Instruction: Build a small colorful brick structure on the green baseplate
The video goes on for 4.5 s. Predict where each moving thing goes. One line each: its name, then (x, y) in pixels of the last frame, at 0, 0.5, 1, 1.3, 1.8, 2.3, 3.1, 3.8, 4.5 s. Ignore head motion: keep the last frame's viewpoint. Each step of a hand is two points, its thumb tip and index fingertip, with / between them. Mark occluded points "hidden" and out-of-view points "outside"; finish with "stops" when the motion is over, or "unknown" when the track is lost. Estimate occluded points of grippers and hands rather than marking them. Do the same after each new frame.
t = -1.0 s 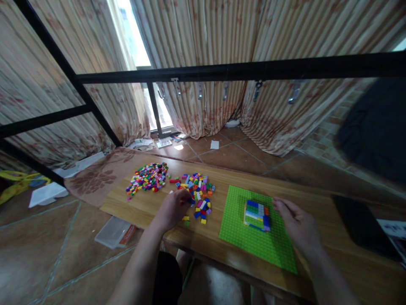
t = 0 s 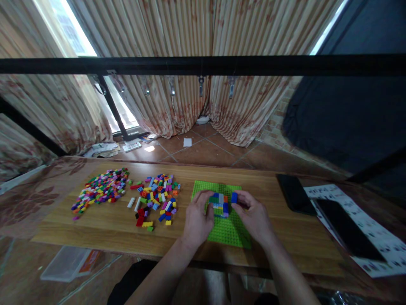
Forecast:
dark blue brick: (235, 198) (226, 200) stops
left hand: (209, 205)/(216, 195) (215, 194)/(218, 188) (226, 199)/(223, 189) (226, 198)/(223, 192) (223, 193)/(224, 191) (224, 194)/(224, 192) (209, 196)/(213, 194) (188, 189)/(193, 191) (142, 184)/(147, 183)
right hand: (232, 204)/(232, 193) (226, 205)/(224, 194) (225, 206)/(223, 195) (225, 206)/(223, 195) (226, 204)/(224, 195) (226, 204)/(223, 195) (223, 199)/(223, 195) (205, 216)/(212, 195) (179, 238)/(177, 220)

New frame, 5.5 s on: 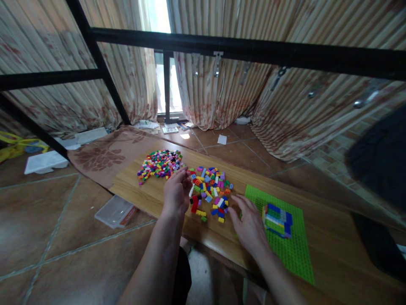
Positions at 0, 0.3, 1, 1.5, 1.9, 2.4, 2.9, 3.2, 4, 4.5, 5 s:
long white brick: (192, 191) (192, 191) (192, 191) (192, 194) (203, 180) (228, 215) (291, 246) (296, 227) (284, 219) stops
left hand: (187, 171)/(186, 167) (184, 171)/(183, 167) (160, 170)/(161, 164) (151, 170)/(151, 165) (153, 168)/(153, 163) (179, 166)/(179, 164) (260, 212)/(261, 211) (268, 208)/(267, 203) (277, 210)/(272, 202) (278, 212)/(273, 203) (276, 211)/(270, 202)
right hand: (232, 208)/(229, 197) (224, 210)/(221, 201) (205, 201)/(201, 195) (194, 193)/(189, 194) (202, 183)/(201, 184) (226, 221)/(223, 216) (299, 254)/(291, 247) (307, 235)/(297, 229) (296, 224)/(289, 221) (304, 221)/(294, 218) (293, 217)/(289, 217)

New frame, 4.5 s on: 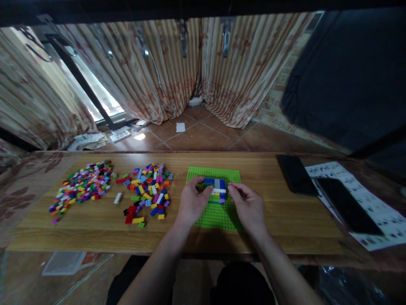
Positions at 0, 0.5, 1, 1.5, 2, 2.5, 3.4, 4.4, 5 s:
long light blue brick: hidden hidden hidden hidden hidden hidden hidden (169, 191) (217, 199)
left hand: (211, 188)/(207, 180) (210, 187)/(206, 180) (207, 186)/(207, 180) (184, 182)/(188, 179) (104, 185)/(110, 181) (73, 190)/(80, 185) (87, 187)/(93, 182) (153, 186)/(157, 184) (210, 200)/(211, 202)
right hand: (230, 187)/(227, 186) (223, 187)/(224, 186) (229, 184)/(228, 187) (216, 181)/(216, 181) (142, 180)/(140, 180) (138, 178)/(143, 174) (140, 183)/(138, 179) (167, 196)/(165, 197) (223, 203)/(220, 199)

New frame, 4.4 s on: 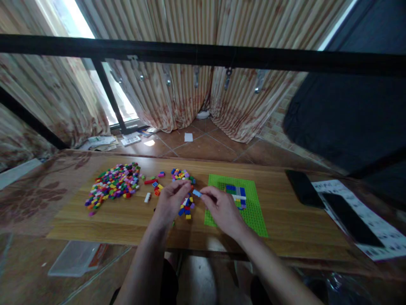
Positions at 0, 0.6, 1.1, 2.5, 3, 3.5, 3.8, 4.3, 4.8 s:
long light blue brick: (197, 193) (237, 204) (235, 200) stops
long red brick: (150, 181) (150, 181) (150, 181) (150, 181) (150, 181) (150, 181) (150, 181) (150, 181) (154, 189)
left hand: (194, 186)/(192, 185) (236, 202)/(236, 205) (227, 194)/(229, 197) (232, 195)/(231, 199) (231, 195)/(231, 199) (217, 187)/(218, 193) (183, 185)/(186, 185) (141, 193)/(144, 183) (150, 189)/(152, 187)
right hand: (202, 196)/(198, 197) (248, 207)/(243, 203) (246, 202)/(243, 202) (245, 198)/(243, 200) (244, 197)/(243, 200) (247, 195)/(245, 200) (247, 196)/(247, 200) (236, 197)/(236, 196) (237, 196)/(236, 196)

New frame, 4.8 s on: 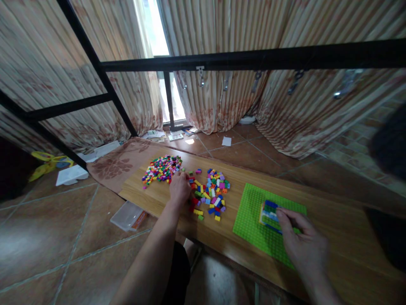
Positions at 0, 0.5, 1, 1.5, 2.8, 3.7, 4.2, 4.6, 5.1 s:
long red brick: (190, 180) (240, 190) (280, 230) (281, 221) (280, 220) (280, 220) (283, 225) stops
left hand: (187, 180)/(189, 179) (233, 192)/(236, 193) (273, 219)/(271, 230) (263, 209)/(260, 201) (271, 211)/(264, 205) (269, 212)/(262, 204) (257, 201)/(259, 200) (264, 215)/(272, 219) (237, 196)/(243, 194)
right hand: (280, 213)/(277, 213) (285, 216)/(280, 211) (284, 234)/(277, 232) (286, 224)/(283, 225) (291, 222)/(288, 224) (288, 220)/(286, 223) (309, 218)/(302, 222) (294, 220)/(291, 222) (278, 216)/(274, 211)

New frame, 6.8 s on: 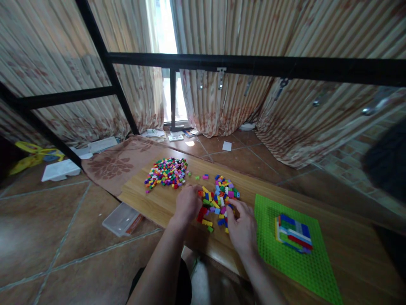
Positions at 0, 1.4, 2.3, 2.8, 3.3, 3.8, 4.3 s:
small purple brick: hidden hidden hidden (287, 213) (284, 225) (289, 227) (285, 225)
left hand: (197, 196)/(203, 191) (234, 205)/(231, 204) (208, 181)/(208, 180) (235, 192)/(233, 200) (278, 219)/(277, 229) (285, 224)/(283, 232) (287, 223)/(279, 229)
right hand: (229, 207)/(227, 201) (244, 211)/(242, 208) (230, 185)/(227, 183) (290, 216)/(287, 210) (289, 228)/(280, 221) (305, 232)/(297, 222) (315, 230)/(308, 224)

